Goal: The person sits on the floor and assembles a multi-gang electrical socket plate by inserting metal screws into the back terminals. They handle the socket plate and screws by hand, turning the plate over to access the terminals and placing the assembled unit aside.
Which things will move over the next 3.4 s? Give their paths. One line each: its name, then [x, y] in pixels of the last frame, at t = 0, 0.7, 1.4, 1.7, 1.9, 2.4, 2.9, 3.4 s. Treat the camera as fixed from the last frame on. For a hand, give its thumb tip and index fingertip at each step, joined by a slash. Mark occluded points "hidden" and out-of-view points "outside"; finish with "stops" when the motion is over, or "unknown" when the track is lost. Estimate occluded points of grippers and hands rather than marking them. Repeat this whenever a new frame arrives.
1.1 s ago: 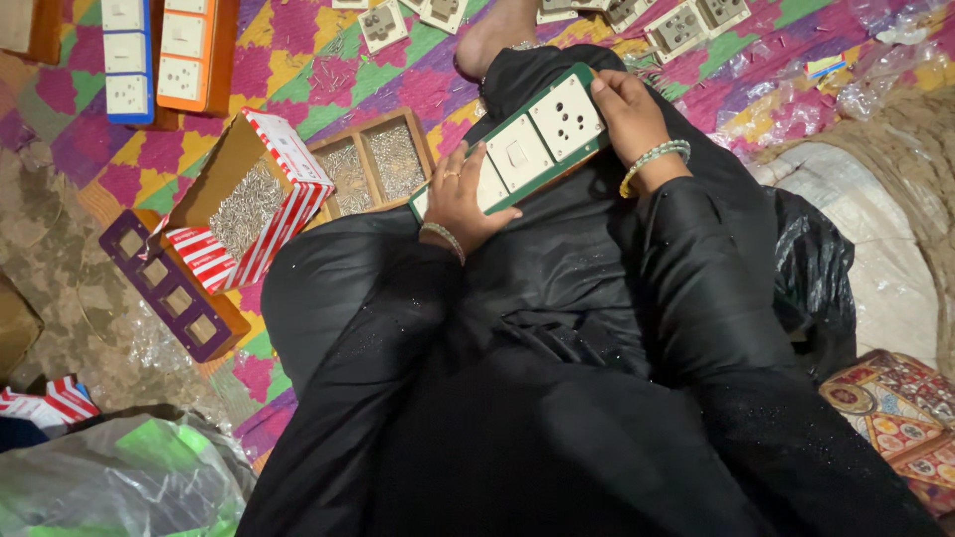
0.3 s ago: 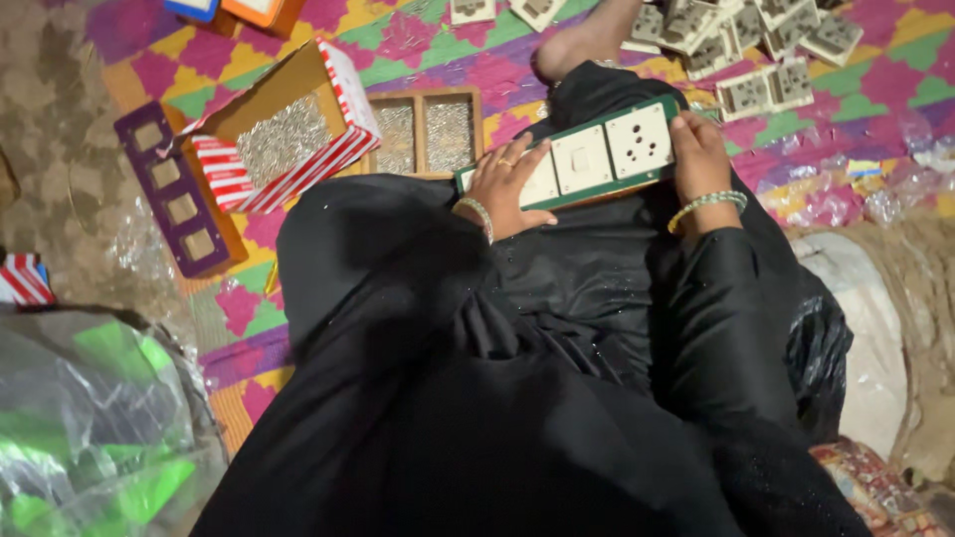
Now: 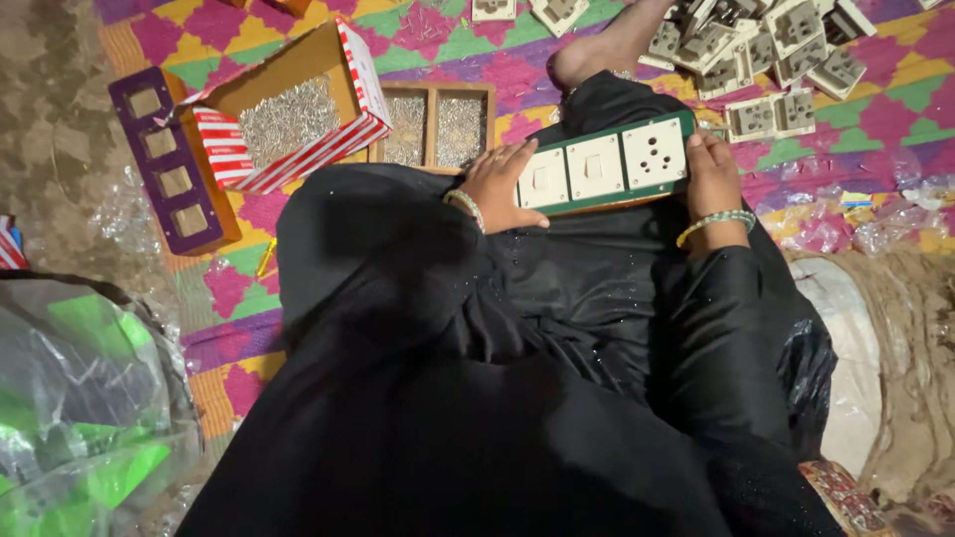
green switchboard with white sockets and switches: [579, 172] [579, 169] [582, 169] [586, 164] [588, 166] [588, 171] [593, 168] [584, 67]
left hand: [542, 222]/[532, 135] [509, 233]/[498, 147] [504, 234]/[458, 159] [512, 230]/[476, 208] [507, 229]/[475, 211] [493, 241]/[479, 227] [542, 224]/[531, 139] [551, 150]/[517, 45]
right hand: [698, 137]/[688, 133] [704, 133]/[693, 131] [708, 130]/[697, 125] [709, 126]/[701, 120] [710, 126]/[704, 119] [711, 129]/[710, 123] [710, 133]/[701, 131] [728, 138]/[724, 120]

